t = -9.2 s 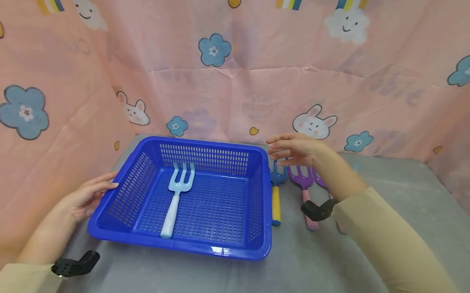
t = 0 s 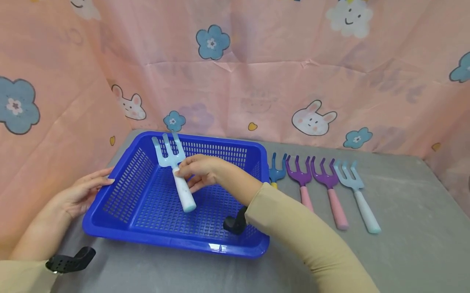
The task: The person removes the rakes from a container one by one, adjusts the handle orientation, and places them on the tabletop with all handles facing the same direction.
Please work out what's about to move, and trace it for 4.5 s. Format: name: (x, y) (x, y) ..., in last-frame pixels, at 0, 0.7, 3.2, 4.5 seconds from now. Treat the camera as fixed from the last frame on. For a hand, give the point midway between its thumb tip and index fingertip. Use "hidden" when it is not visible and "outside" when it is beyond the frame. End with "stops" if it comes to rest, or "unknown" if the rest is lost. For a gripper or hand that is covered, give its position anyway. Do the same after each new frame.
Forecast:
light blue toy rake: (177, 173) (180, 169) (220, 146) (272, 146)
right hand: (183, 174) (186, 170) (230, 149) (277, 147)

